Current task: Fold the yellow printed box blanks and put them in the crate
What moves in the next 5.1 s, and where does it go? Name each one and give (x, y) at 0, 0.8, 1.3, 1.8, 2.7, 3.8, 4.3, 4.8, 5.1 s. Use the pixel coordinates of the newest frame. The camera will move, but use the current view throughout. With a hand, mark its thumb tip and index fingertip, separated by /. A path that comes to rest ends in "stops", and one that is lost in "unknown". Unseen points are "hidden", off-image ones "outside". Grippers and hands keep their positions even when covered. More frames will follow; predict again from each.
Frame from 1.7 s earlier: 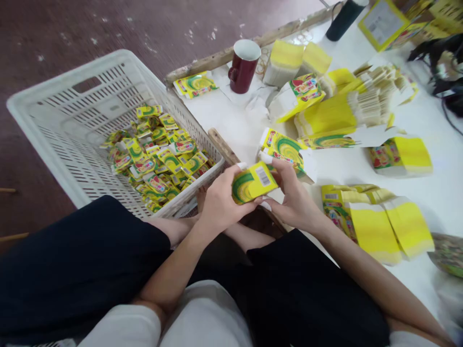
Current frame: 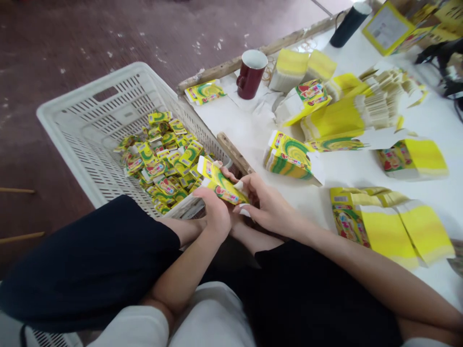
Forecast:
yellow printed box blank: (221, 183) (264, 175) (266, 174) (272, 182) (253, 183) hidden hidden hidden hidden
yellow printed box blank: (293, 152) (293, 152) (293, 152) (293, 152) (293, 152) (302, 146) (234, 185) (247, 179) (258, 176)
right hand: (238, 208)/(242, 193) (260, 203)/(254, 196) (277, 169)/(268, 144) (264, 186)/(250, 172) (271, 191)/(254, 180) (301, 168)/(322, 163) (252, 209)/(259, 206) (258, 196)/(259, 188) (287, 183)/(276, 181)

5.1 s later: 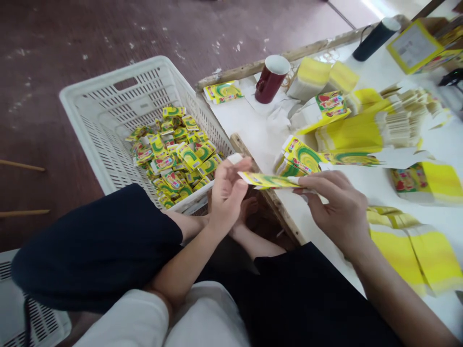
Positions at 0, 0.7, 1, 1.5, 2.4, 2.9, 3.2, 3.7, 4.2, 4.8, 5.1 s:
yellow printed box blank: (271, 180) (290, 201) (273, 202) (269, 196) hidden hidden hidden hidden hidden hidden hidden
yellow printed box blank: (304, 156) (304, 156) (304, 156) (304, 156) (304, 159) (251, 188) (230, 187) (268, 181) (287, 188) (270, 196) (269, 195)
left hand: (248, 182)/(244, 161) (279, 221)/(284, 194) (274, 215)/(267, 178) (265, 214)/(268, 181) (236, 165)/(243, 168) (262, 191)/(265, 172) (213, 178)/(239, 187) (240, 175)/(244, 167) (284, 217)/(272, 177) (267, 209)/(256, 174) (271, 213)/(267, 183)
right hand: (299, 191)/(288, 188) (279, 200)/(265, 182) (275, 207)/(262, 178) (286, 207)/(269, 193) (311, 174)/(321, 175) (278, 207)/(282, 199) (244, 221)/(252, 209) (292, 191)/(282, 192) unknown

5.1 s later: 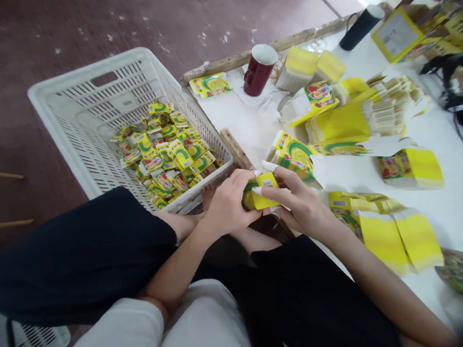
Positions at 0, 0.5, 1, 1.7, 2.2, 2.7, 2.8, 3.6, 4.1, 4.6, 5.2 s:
yellow printed box blank: (260, 191) (235, 164) (160, 148) stops
yellow printed box blank: (294, 152) (294, 152) (301, 153) (227, 190) (236, 186) (266, 181) (261, 187) (266, 200) (261, 186) (212, 154) (173, 144)
left hand: (264, 208)/(259, 178) (240, 175)/(214, 147) (224, 163)/(224, 163) (235, 185)/(250, 173) (242, 195)/(246, 174) (240, 189)/(228, 150) (271, 221)/(249, 159) (270, 217)/(265, 178) (264, 205)/(256, 173) (225, 169)/(219, 152) (239, 171)/(237, 170)
right hand: (272, 202)/(257, 194) (280, 184)/(291, 159) (301, 165)/(319, 166) (253, 204)/(253, 200) (241, 214)/(251, 198) (291, 184)/(281, 186) (284, 195)/(269, 201) (268, 208)/(255, 177) (282, 194)/(265, 182) (294, 174)/(307, 150) (303, 171)/(309, 170)

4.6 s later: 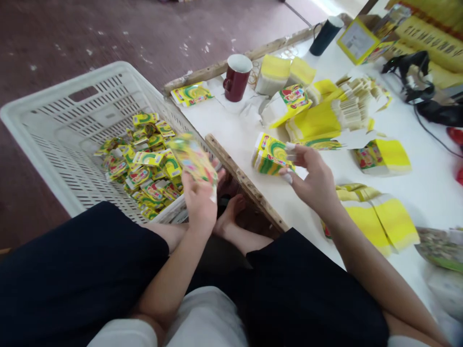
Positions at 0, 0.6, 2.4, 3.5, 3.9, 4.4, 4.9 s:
yellow printed box blank: (194, 162) (159, 155) stops
yellow printed box blank: (276, 151) (276, 154) (222, 181) (261, 193) (246, 195) (248, 199) (138, 160)
left hand: (206, 175)/(201, 159) (224, 175)/(223, 174) (214, 182)/(220, 177) (249, 213)/(250, 186) (241, 204)/(231, 171) (245, 218)/(243, 177) (186, 164)/(203, 165)
right hand: (276, 173)/(285, 149) (287, 169)/(291, 168) (235, 199)/(237, 191) (242, 194)/(230, 180) (255, 194)/(229, 177) (261, 210)/(250, 206) (288, 164)/(295, 161)

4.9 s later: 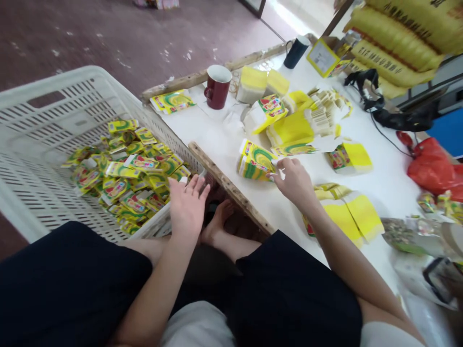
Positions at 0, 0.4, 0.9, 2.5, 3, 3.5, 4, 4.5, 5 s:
yellow printed box blank: (259, 156) (264, 153) (205, 193) (207, 189) (224, 196) (235, 201) (225, 194) (231, 195) (226, 189)
left hand: (168, 173)/(187, 173) (206, 180)/(208, 181) (188, 190)/(196, 175) unknown
right hand: (270, 169)/(277, 165) (271, 173)/(283, 167) (234, 204)/(236, 202) (237, 193)/(232, 191) (230, 203)/(239, 165) (228, 210)/(210, 189) (242, 201)/(225, 193) (241, 204)/(229, 189) (235, 206)/(237, 170)

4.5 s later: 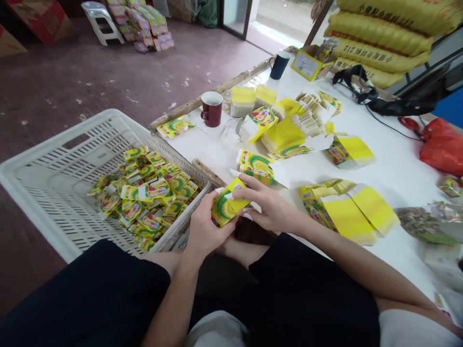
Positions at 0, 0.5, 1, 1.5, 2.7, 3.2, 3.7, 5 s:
yellow printed box blank: (231, 201) (227, 197) (153, 218) (153, 218) (153, 218) (153, 218) (153, 218) hidden
yellow printed box blank: (257, 164) (257, 164) (259, 163) (212, 202) (222, 204) (226, 202) (232, 201) (153, 225)
left hand: (235, 215)/(223, 193) (232, 208)/(214, 190) (211, 192)/(210, 193) (207, 199)/(214, 188) (219, 202)/(218, 196) (242, 221)/(221, 188) (238, 222)/(227, 192) (179, 190)/(196, 188)
right hand: (243, 209)/(230, 196) (238, 211)/(236, 179) (265, 174)/(273, 170) (239, 209)/(241, 203) (235, 208)/(239, 203) (237, 211)/(234, 183) (230, 216)/(218, 193) (263, 174)/(274, 170)

